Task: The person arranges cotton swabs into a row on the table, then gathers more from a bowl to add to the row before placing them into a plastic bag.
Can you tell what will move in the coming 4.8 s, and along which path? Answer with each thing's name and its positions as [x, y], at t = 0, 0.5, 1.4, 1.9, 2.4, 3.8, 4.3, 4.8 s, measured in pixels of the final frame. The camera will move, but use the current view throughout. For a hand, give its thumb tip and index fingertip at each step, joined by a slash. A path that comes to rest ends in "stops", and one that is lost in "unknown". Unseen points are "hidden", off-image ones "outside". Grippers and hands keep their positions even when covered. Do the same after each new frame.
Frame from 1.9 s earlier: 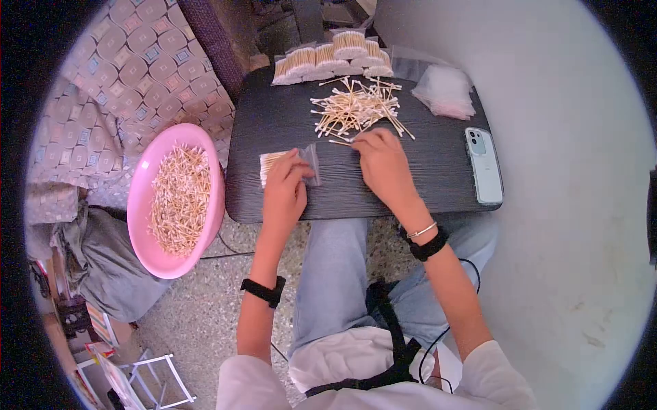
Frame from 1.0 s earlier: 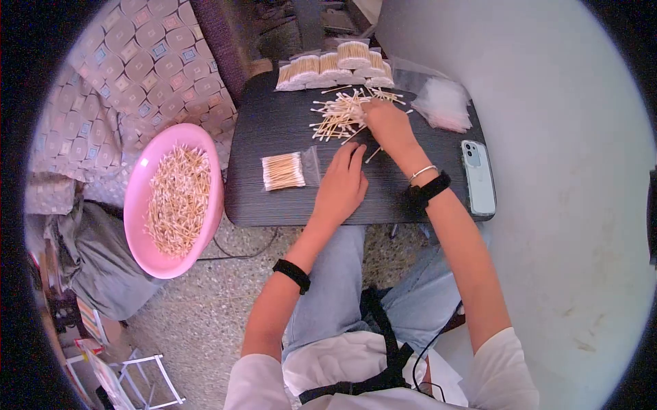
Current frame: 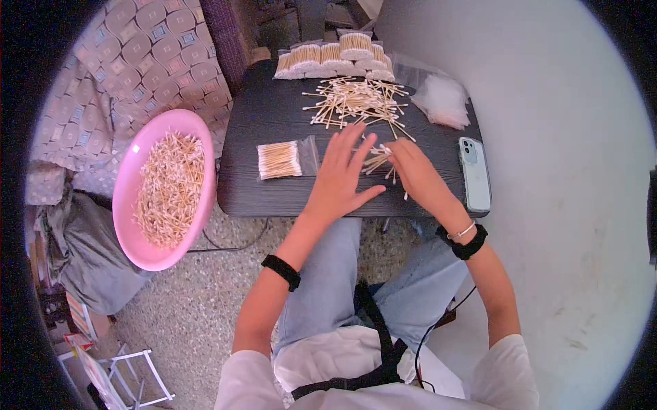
left hand: [384, 187]/[371, 132] [397, 196]/[386, 148] [355, 180]/[364, 157] [369, 185]/[375, 173] [379, 176]/[383, 155] [368, 180]/[382, 154] [366, 182]/[381, 150] [361, 177]/[369, 154]
right hand: [391, 162]/[387, 148] [394, 164]/[392, 154] [400, 159]/[398, 151] [395, 156]/[395, 148] [397, 154]/[394, 149] [387, 179]/[403, 150] [377, 178]/[385, 142] [383, 173]/[380, 154]

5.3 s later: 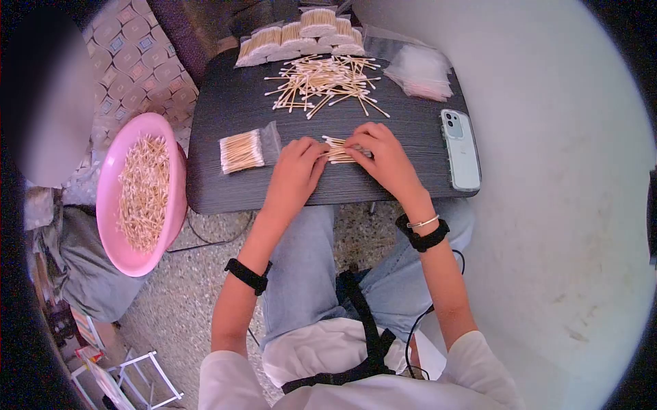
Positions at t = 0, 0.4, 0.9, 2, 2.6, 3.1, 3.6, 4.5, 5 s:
left hand: [326, 162]/[326, 150] [325, 158]/[328, 147] [325, 160]/[330, 144] [321, 156]/[329, 136] [330, 158]/[334, 133] [336, 161]/[336, 138] [338, 163]/[339, 136] [342, 172]/[342, 151] [339, 172]/[340, 159]
right hand: [348, 154]/[350, 146] [349, 153]/[352, 146] [348, 152]/[352, 146] [345, 152]/[350, 146] [365, 136]/[369, 134] [365, 132]/[366, 129] [369, 140]/[366, 131] [357, 182]/[359, 152] [359, 179]/[358, 155]

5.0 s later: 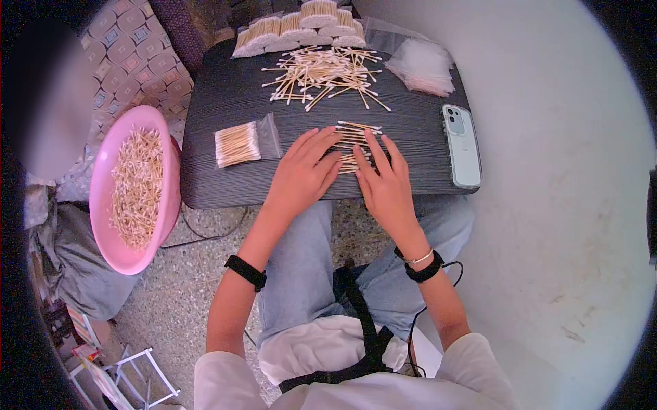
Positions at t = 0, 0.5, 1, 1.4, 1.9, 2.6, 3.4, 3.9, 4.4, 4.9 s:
left hand: [338, 167]/[339, 153] [335, 157]/[330, 150] [333, 159]/[330, 149] [333, 157]/[330, 146] [332, 156]/[329, 147] [335, 161]/[336, 148] [343, 168]/[348, 144] [332, 152]/[333, 119] [349, 129]/[334, 108] [343, 138]/[343, 119]
right hand: [358, 174]/[358, 149] [359, 175]/[358, 148] [359, 175]/[357, 148] [363, 166]/[363, 152] [360, 157]/[365, 151] [363, 155]/[366, 150] [374, 155]/[373, 142] [345, 167]/[350, 135] [355, 138]/[363, 107] [368, 138]/[361, 125]

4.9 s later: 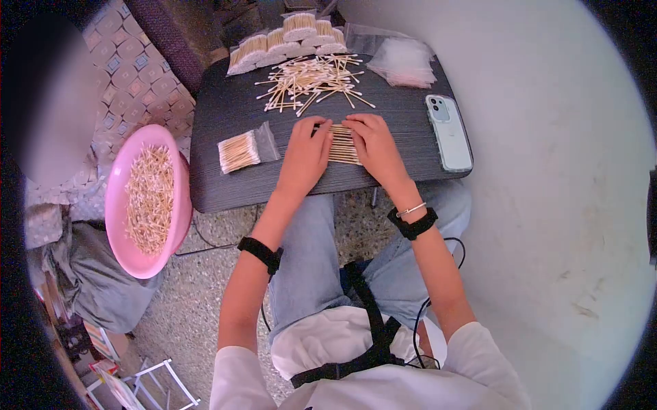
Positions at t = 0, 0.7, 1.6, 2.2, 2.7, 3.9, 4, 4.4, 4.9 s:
bunch of cotton swabs: [342, 147] [343, 147] [335, 151] [335, 158] [333, 159] [331, 159] [331, 160] [331, 163] [336, 201]
left hand: [331, 136]/[330, 119] [335, 135]/[334, 120] [328, 179]/[329, 147] [327, 170]/[331, 148] [320, 170]/[328, 148] [317, 170]/[321, 152] [316, 169]/[320, 154] [319, 166]/[320, 156] [336, 205]/[335, 186]
right hand: [354, 134]/[347, 123] [352, 128]/[346, 108] [341, 178]/[344, 144] [348, 171]/[341, 149] [342, 168]/[339, 156] [341, 167]/[341, 159] [342, 166]/[342, 158] [341, 167]/[339, 159] [340, 210]/[342, 206]

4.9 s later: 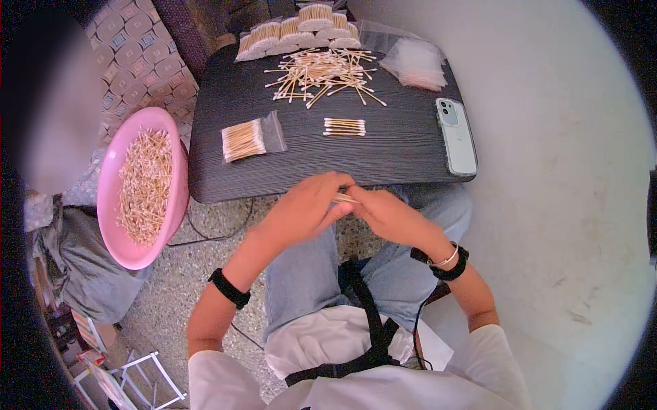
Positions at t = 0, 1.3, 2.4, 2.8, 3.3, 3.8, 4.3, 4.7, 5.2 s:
clear zip bag of cotton swabs: [250, 138] [248, 136] [274, 165] [273, 165] [278, 166] stops
bunch of cotton swabs: [345, 198] [339, 210] [304, 175] [300, 173] [292, 166] [291, 167] [291, 165] [293, 161] [290, 157]
left hand: [346, 201]/[346, 182] [278, 143]/[267, 139] [292, 188]/[289, 173] [297, 194]/[296, 183] [280, 175]/[281, 152] [280, 175]/[279, 151] [273, 168]/[279, 149] stops
right hand: [348, 206]/[350, 203] [348, 215]/[349, 223] [310, 186]/[316, 190] [306, 179]/[311, 177] [298, 168]/[307, 173] [300, 175]/[306, 168] [309, 185]/[301, 173] [304, 173]/[305, 163] [309, 173]/[302, 162]

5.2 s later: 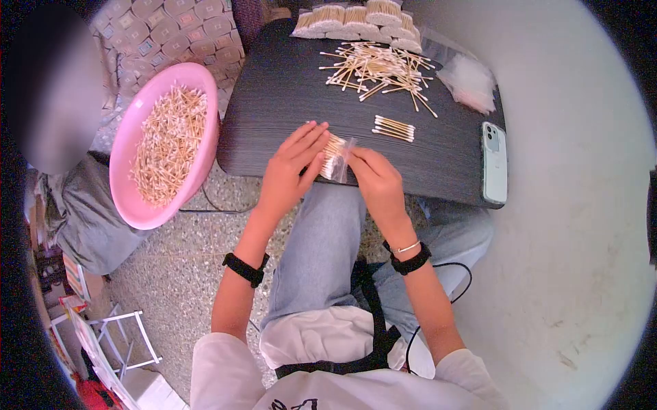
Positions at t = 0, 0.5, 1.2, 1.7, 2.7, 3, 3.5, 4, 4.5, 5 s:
clear zip bag of cotton swabs: [327, 155] [326, 158] [321, 164] [320, 167] [342, 151] [354, 135] [347, 143] [344, 147] [342, 143] [346, 137]
small row of cotton swabs: [394, 128] [394, 128] [394, 128] [394, 128] [394, 128] [394, 128] [394, 128] [394, 128] [394, 128] [391, 142]
left hand: [322, 155]/[328, 133] [319, 157]/[330, 140] [318, 162]/[331, 143] [317, 162]/[332, 145] [343, 163]/[342, 133] [353, 143]/[349, 125] [331, 130]/[341, 126] [334, 136]/[346, 128] [346, 141]/[345, 128] [341, 112]/[329, 89]
right hand: [353, 168]/[349, 155] [346, 170]/[343, 149] [339, 167]/[339, 152] [340, 163]/[336, 149] [378, 132]/[374, 109] [357, 140]/[360, 114] [344, 136]/[342, 121] [351, 132]/[342, 118] [372, 136]/[379, 114] [400, 153]/[402, 136]

